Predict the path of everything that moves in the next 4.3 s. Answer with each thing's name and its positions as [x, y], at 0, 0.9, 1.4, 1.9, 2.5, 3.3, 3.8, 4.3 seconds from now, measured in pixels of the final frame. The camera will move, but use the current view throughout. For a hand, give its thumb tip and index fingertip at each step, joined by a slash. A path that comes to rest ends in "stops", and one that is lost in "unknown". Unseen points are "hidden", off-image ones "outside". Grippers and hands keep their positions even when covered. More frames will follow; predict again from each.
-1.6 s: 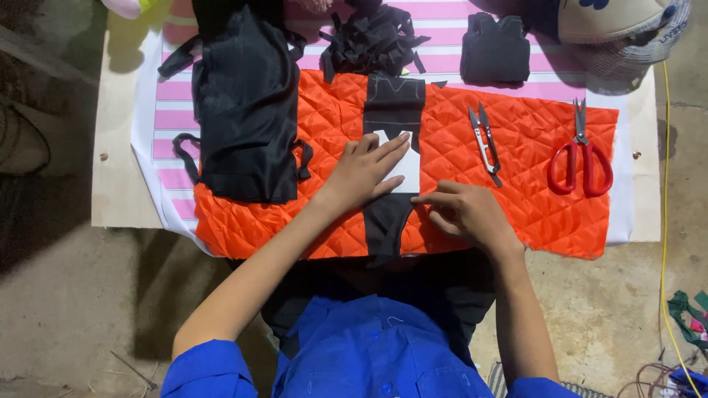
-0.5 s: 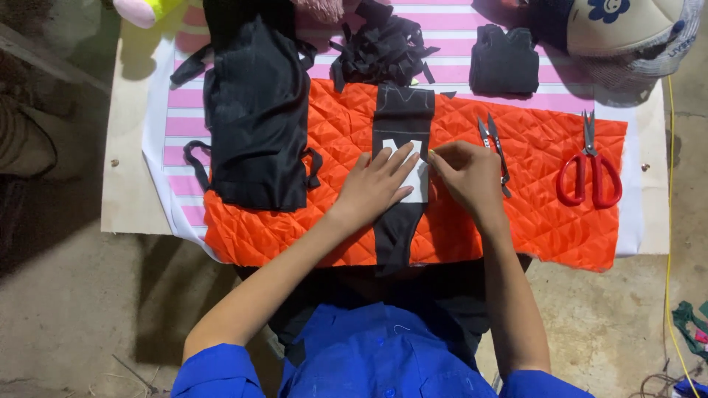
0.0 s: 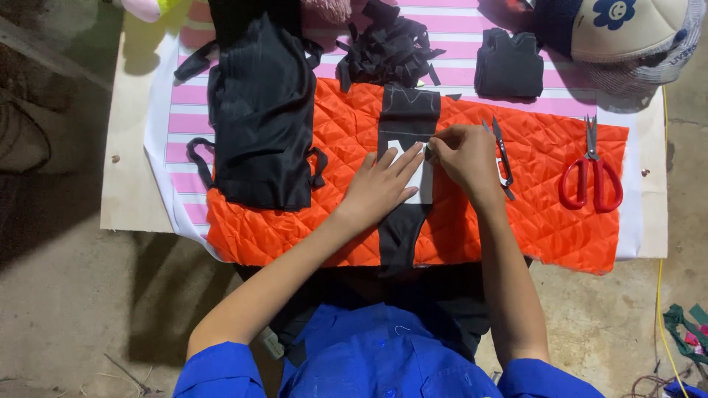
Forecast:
yellow tailor's chalk: [429, 145] [427, 154] [432, 158] [445, 149] [434, 162] [428, 154] [429, 141] [427, 143]
right hand: [437, 143]/[434, 135] [434, 159]/[432, 153] [441, 165]/[436, 162] [452, 157]/[446, 145] [446, 165]/[439, 162] [435, 157]/[433, 149] [436, 141]/[433, 133] [436, 142]/[431, 134]

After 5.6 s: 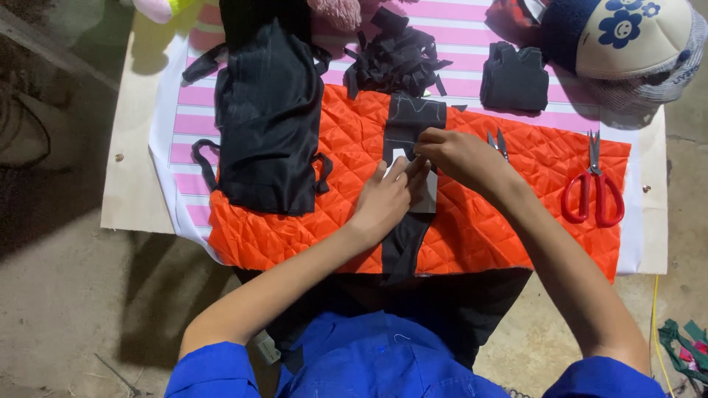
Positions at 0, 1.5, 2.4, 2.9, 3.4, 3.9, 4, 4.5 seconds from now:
left hand: [409, 187]/[404, 184] [407, 192]/[396, 193] [396, 175]/[411, 164] [386, 169]/[403, 162] [410, 187]/[402, 198] [409, 192]/[399, 201] stops
right hand: [430, 152]/[418, 150] [414, 156]/[410, 150] [415, 155]/[412, 161] [418, 152]/[414, 159] [421, 148]/[411, 143] [411, 153]/[402, 145] [409, 153]/[400, 146] [403, 151]/[392, 144]

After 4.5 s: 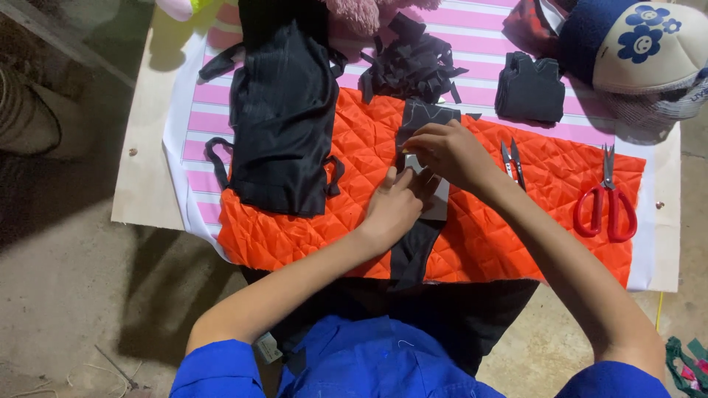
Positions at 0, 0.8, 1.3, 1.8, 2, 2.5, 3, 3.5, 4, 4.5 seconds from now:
left hand: [422, 196]/[410, 205] [412, 201]/[412, 202] [413, 200]/[425, 177] [417, 197]/[426, 179] [417, 198]/[424, 185] [412, 197]/[422, 180] [420, 188]/[438, 166] [417, 193]/[431, 177] [417, 193]/[432, 178] [419, 192]/[436, 174]
right hand: [417, 153]/[406, 146] [402, 165]/[394, 165] [400, 165]/[391, 171] [401, 162]/[405, 168] [405, 162]/[412, 168] [414, 153]/[420, 154] [444, 156]/[436, 150] [418, 155]/[411, 159] [408, 152]/[408, 158] [417, 144]/[414, 150]

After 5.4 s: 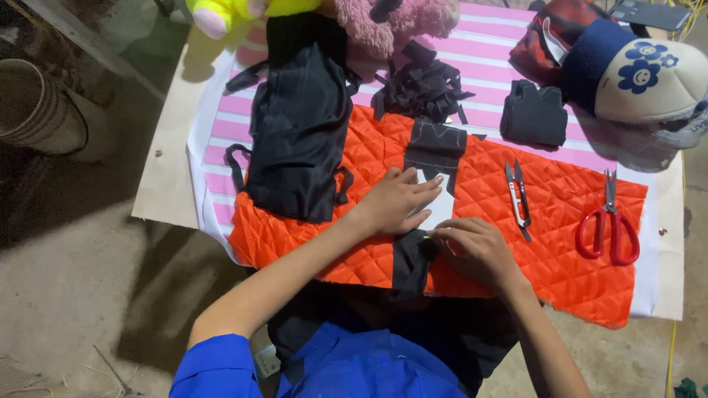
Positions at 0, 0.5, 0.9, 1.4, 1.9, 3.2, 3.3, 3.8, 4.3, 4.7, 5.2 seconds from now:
white paper vest template: [433, 203] [433, 203] [433, 203] [433, 203] [433, 203] [433, 203] [433, 203] [423, 169] [412, 189] stops
yellow tailor's chalk: [429, 233] [427, 230] [403, 222] [404, 222] [406, 222] [472, 210] [471, 201] [469, 192] stops
left hand: [430, 213]/[440, 191] [425, 205]/[438, 191] [421, 211]/[435, 190] [422, 208]/[434, 189] [412, 210]/[433, 189] [420, 214]/[431, 187] [423, 225]/[434, 186] [408, 188]/[416, 176] [392, 211]/[408, 179] [392, 210]/[410, 178] [397, 214]/[409, 179]
right hand: [439, 236]/[435, 233] [440, 233]/[435, 227] [416, 226]/[413, 221] [401, 227]/[399, 223] [418, 231]/[414, 224] [472, 213]/[469, 205] [472, 204]/[469, 196] [440, 207]/[454, 218] [443, 225]/[441, 219] [450, 222]/[449, 206] [440, 223]/[444, 210]

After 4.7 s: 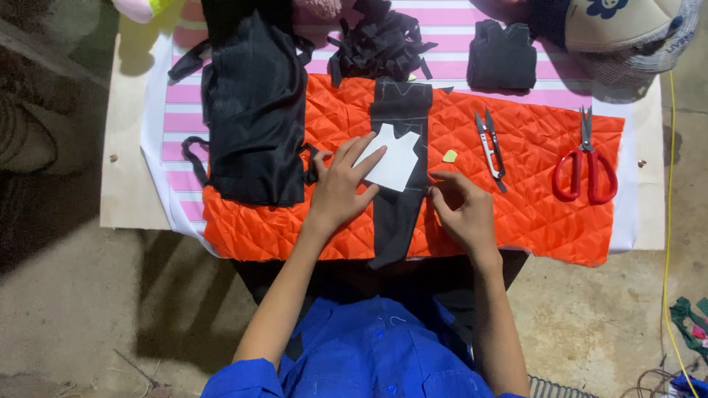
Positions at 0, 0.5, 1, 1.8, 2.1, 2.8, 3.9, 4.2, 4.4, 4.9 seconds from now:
white paper vest template: [391, 159] [391, 159] [391, 159] [391, 159] [391, 159] [391, 159] [364, 162] [322, 144] [334, 149] [334, 149]
yellow tailor's chalk: [449, 156] [449, 156] [449, 156] [424, 194] [419, 192] hidden hidden hidden hidden hidden
black fabric strip with chalk outlines: [400, 170] [400, 170] [400, 170] [400, 170] [400, 170] [400, 170] [400, 170] [391, 171] [396, 169] [397, 148]
left hand: [373, 184]/[387, 148] [378, 188]/[385, 149] [401, 204]/[406, 163] [420, 210]/[425, 164] [415, 210]/[425, 163] [418, 210]/[424, 164] [380, 189]/[373, 166] [342, 181]/[349, 167] [385, 194]/[375, 183] [385, 169]/[370, 149]
right hand: [433, 189]/[431, 172] [423, 192]/[425, 177] [447, 166]/[451, 155] [428, 197]/[426, 192] [424, 196]/[421, 193] [435, 194]/[430, 196] [417, 184]/[429, 177] [417, 180]/[422, 177] [423, 168]/[423, 164] [418, 139]/[429, 114]

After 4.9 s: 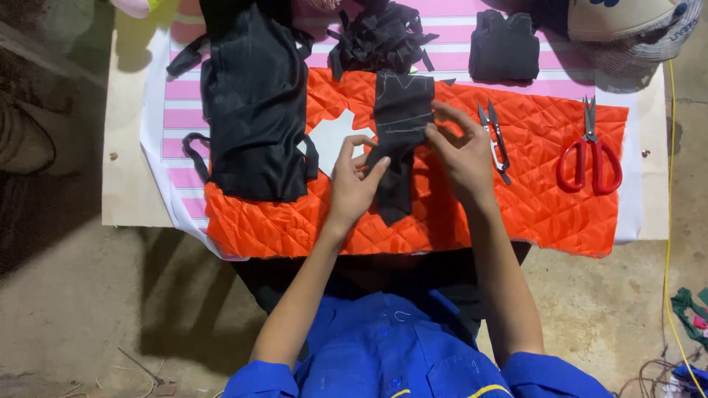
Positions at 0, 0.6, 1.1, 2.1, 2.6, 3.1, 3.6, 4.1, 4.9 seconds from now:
white paper vest template: [336, 145] [336, 145] [336, 145] [336, 145] [336, 145] [331, 141] [340, 136] [392, 167] [384, 169]
left hand: [388, 163]/[373, 143] [380, 171]/[379, 143] [391, 202]/[376, 145] [400, 193]/[408, 150] [420, 202]/[418, 132] [364, 170]/[355, 136] [353, 152]/[353, 146] [399, 192]/[390, 157] [396, 196]/[385, 145]
right hand: [421, 133]/[431, 106] [407, 186]/[410, 187] [398, 200]/[406, 194] [413, 204]/[418, 203] [432, 207]/[439, 205] [411, 208]/[414, 204] [400, 188]/[393, 197] [431, 163]/[428, 186] [423, 162]/[435, 188]

